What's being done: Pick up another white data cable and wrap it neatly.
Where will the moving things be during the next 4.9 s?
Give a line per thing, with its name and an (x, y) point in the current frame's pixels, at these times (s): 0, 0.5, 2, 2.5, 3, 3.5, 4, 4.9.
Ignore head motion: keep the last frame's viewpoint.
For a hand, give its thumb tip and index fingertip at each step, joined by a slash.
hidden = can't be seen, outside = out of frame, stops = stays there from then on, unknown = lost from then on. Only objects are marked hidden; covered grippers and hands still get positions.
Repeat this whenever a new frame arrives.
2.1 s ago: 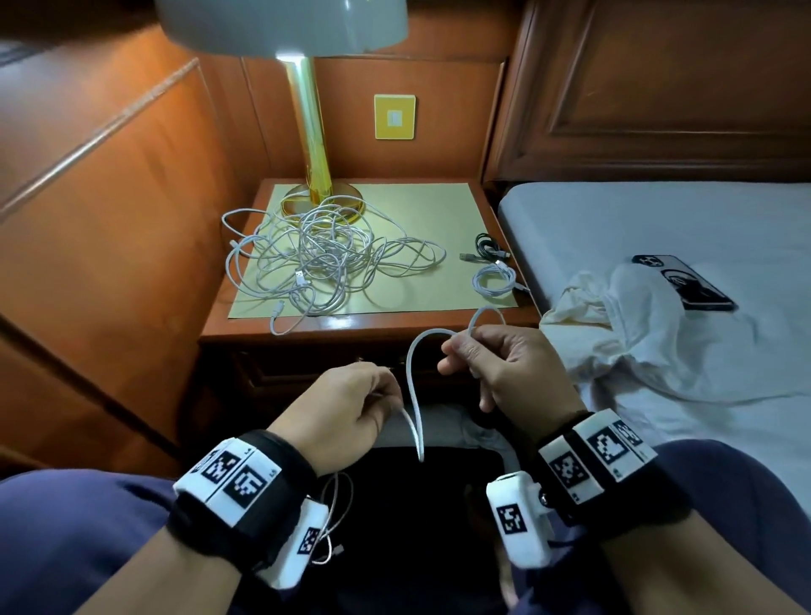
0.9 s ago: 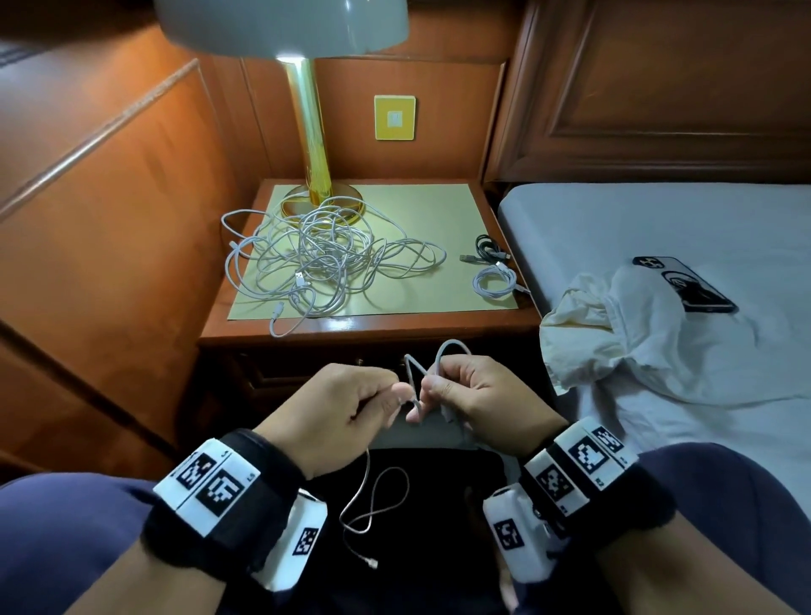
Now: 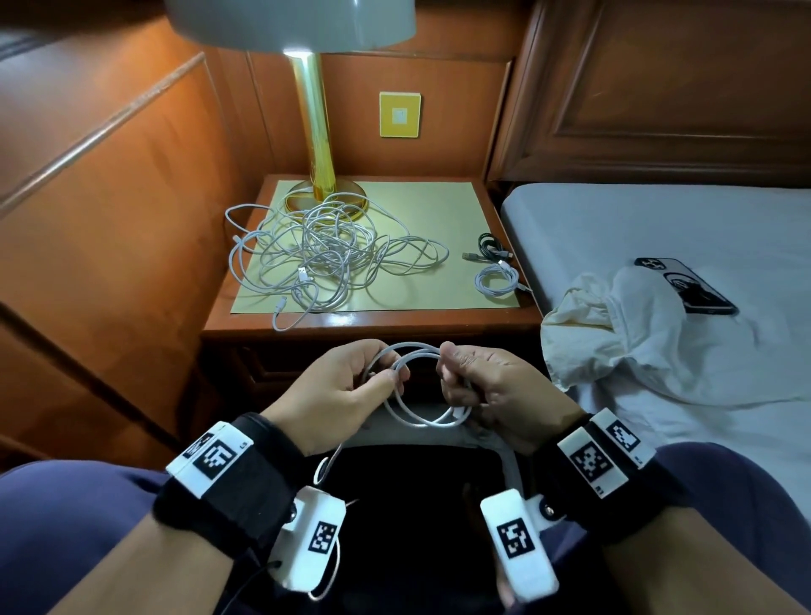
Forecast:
white data cable: (421, 380) (411, 377) (420, 371) (447, 334) (465, 323) (445, 341) (421, 391) (417, 398)
left hand: (399, 370)/(406, 380) (386, 349)/(404, 351) (397, 344)/(397, 384) (359, 339)/(359, 339) (328, 321)/(330, 321) (408, 386)/(427, 383) (418, 386)/(405, 342) (402, 371)/(411, 330)
right hand: (445, 340)/(453, 381) (438, 348)/(413, 376) (447, 326)/(465, 375) (508, 298)/(513, 345) (514, 298)/(519, 352) (452, 341)/(447, 377) (433, 342)/(453, 395) (432, 348)/(451, 389)

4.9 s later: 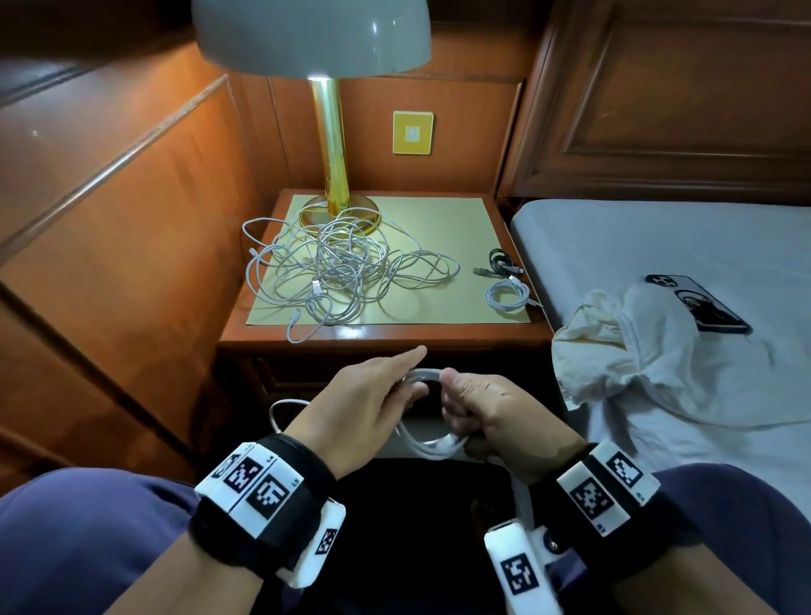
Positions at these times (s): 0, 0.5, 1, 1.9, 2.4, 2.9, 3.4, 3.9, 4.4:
white data cable: (431, 413) (505, 321) (438, 378) (542, 335) (476, 370) (453, 390) (437, 410) (432, 398) (441, 378)
left hand: (416, 386)/(425, 346) (351, 348)/(359, 348) (427, 396)/(429, 404) (366, 412)/(358, 357) (411, 386)/(425, 391) (391, 359)/(386, 356) (428, 393)/(428, 378) (422, 379)/(431, 419) (404, 374)/(396, 357)
right hand: (447, 364)/(466, 405) (560, 307)/(553, 349) (433, 383)/(446, 421) (592, 299)/(582, 339) (495, 331)/(520, 386) (477, 347)/(500, 391) (458, 348)/(492, 401) (449, 338)/(472, 402) (475, 331)/(481, 391)

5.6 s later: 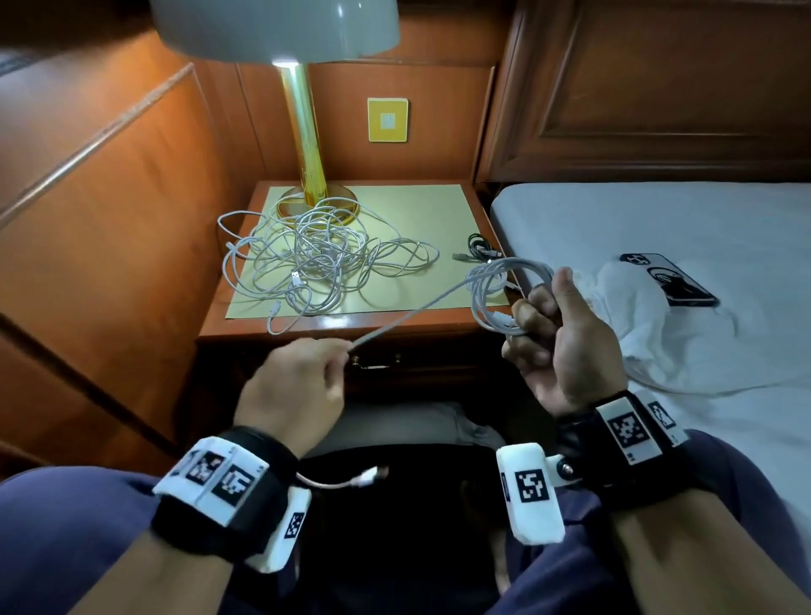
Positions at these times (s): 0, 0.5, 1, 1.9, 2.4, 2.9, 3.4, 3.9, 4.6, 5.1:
white data cable: (497, 294) (457, 321) (418, 383) (415, 373) (403, 364) (446, 327) (421, 344) (413, 347) (400, 348) (397, 351)
left hand: (340, 352)/(352, 352) (416, 425)/(418, 429) (390, 353)/(382, 357) (411, 369)/(417, 367) (410, 375)/(410, 350) (379, 358)/(397, 344) (401, 367)/(401, 337) (397, 361)/(401, 344) (390, 370)/(377, 353) (388, 370)/(382, 342)
right hand: (567, 269)/(553, 316) (483, 298)/(473, 342) (433, 338)/(450, 386) (445, 322)/(466, 380) (423, 320)/(425, 381) (485, 285)/(471, 344) (473, 297)/(483, 355) (446, 313)/(444, 365) (420, 336)/(413, 354) (416, 337)/(421, 368)

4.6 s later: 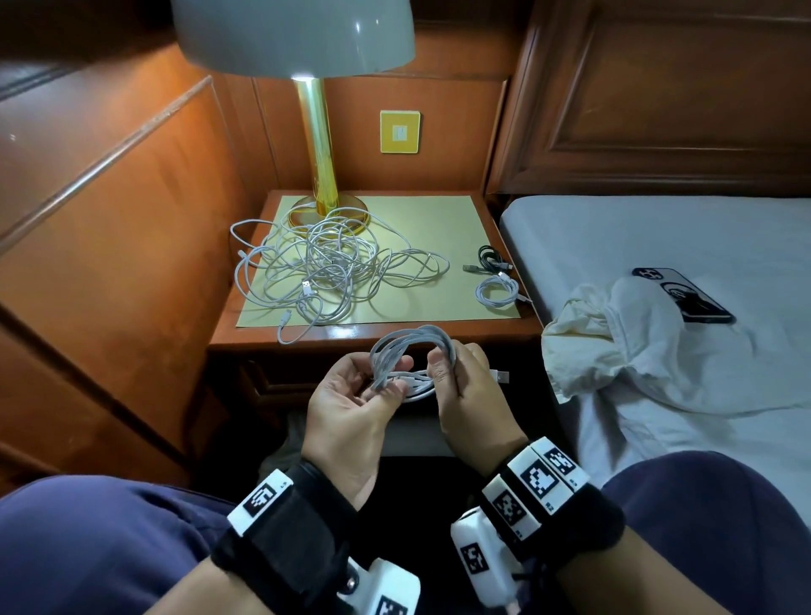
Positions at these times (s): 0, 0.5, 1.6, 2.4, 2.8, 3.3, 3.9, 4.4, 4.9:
left hand: (403, 383)/(390, 366) (401, 384)/(395, 355) (400, 392)/(410, 368) (416, 396)/(412, 389) (408, 414)/(417, 378) (386, 409)/(388, 375) (418, 384)/(409, 367) (398, 379)/(400, 362) (411, 375)/(418, 363)
right hand: (433, 350)/(426, 368) (429, 351)/(435, 383) (427, 356)/(420, 375) (440, 346)/(437, 370) (434, 352)/(429, 371) (427, 360)/(432, 382) (430, 352)/(425, 368) (425, 357)/(417, 377) (435, 351)/(424, 380)

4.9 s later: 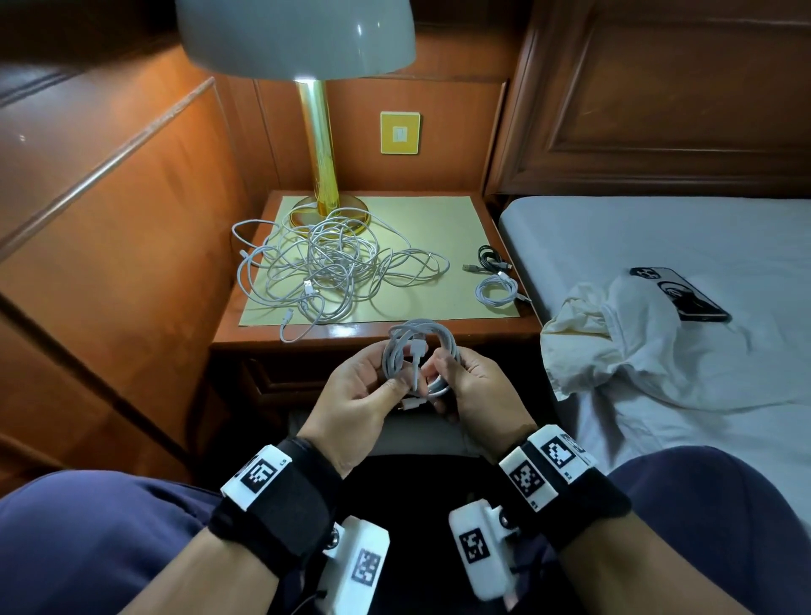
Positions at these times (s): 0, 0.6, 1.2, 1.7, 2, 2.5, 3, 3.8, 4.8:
white data cable: (418, 359) (415, 364) (417, 360) (417, 362) (418, 366) (421, 367) (423, 357) (413, 357) (433, 341)
left hand: (413, 371)/(420, 359) (426, 395)/(409, 372) (440, 404)/(405, 361) (436, 410)/(404, 364) (439, 422)/(404, 366) (426, 407)/(407, 364) (427, 401)/(405, 371) (416, 386)/(397, 352) (402, 368)/(393, 354)
right hand: (436, 348)/(425, 377) (430, 355)/(427, 373) (434, 353)/(441, 379) (428, 358)/(442, 388) (431, 357)/(441, 385) (430, 359)/(437, 390) (433, 356)/(439, 384) (428, 355)/(435, 376) (451, 335)/(447, 368)

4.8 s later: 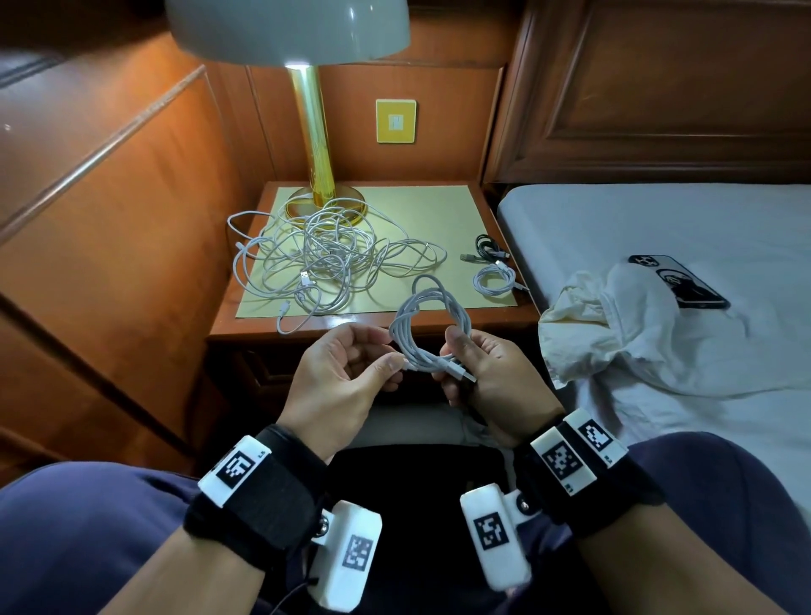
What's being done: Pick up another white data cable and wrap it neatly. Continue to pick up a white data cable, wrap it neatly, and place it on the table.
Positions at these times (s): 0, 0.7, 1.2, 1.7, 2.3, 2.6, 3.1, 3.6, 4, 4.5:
white data cable: (430, 330) (428, 345) (414, 333) (409, 314) (468, 221) (476, 199) (472, 217) stops
left hand: (398, 357)/(389, 344) (397, 346)/(405, 351) (390, 345)/(394, 349) (381, 326)/(389, 329) (392, 222)/(391, 226) (385, 209)/(385, 213) (388, 210)/(387, 213) (379, 212)/(378, 217) (338, 282)/(337, 287) (280, 316)/(279, 319)
right hand: (447, 324)/(444, 357) (441, 340)/(441, 367) (438, 339)/(440, 326) (439, 317)/(443, 304) (489, 211)/(490, 227) (493, 193)/(495, 212) (482, 214)/(494, 237) (482, 192)/(498, 211) (415, 254)/(425, 264) (339, 300)/(349, 310)

